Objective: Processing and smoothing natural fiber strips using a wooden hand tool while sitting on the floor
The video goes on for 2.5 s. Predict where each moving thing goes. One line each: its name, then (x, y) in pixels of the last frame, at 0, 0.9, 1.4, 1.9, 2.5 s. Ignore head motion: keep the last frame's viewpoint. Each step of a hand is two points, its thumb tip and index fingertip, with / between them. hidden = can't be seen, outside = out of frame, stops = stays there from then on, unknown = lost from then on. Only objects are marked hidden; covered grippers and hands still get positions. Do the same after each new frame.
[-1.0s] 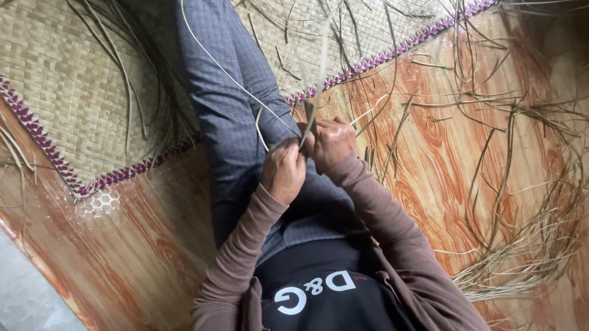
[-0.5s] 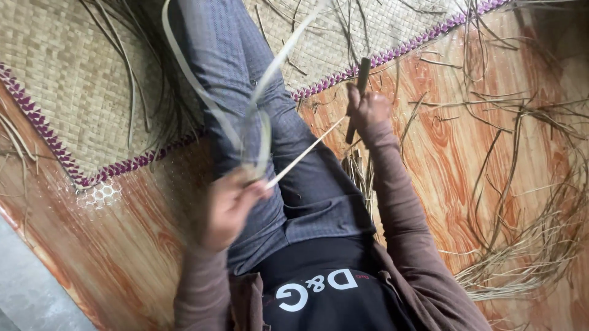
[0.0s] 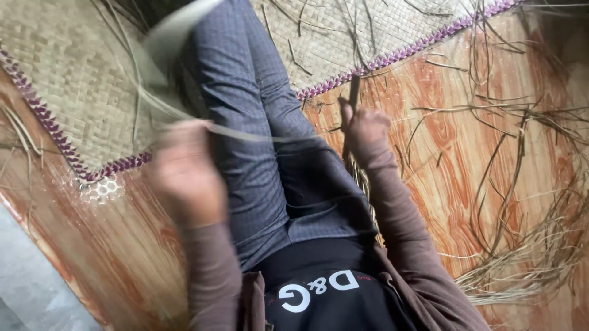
wooden stick tool: (352, 112) (350, 108) (371, 100) (357, 154) (362, 124)
long pale looped fiber strip: (202, 125) (286, 159) (173, 189) (271, 131) (284, 144)
left hand: (195, 133)/(196, 123) (299, 172)/(300, 181) (161, 219)/(172, 219) (291, 142)/(299, 146) (294, 152)/(290, 159)
right hand: (343, 105)/(348, 126) (336, 98)/(349, 117) (367, 90)/(373, 103) (349, 143)/(331, 158) (355, 109)/(348, 122)

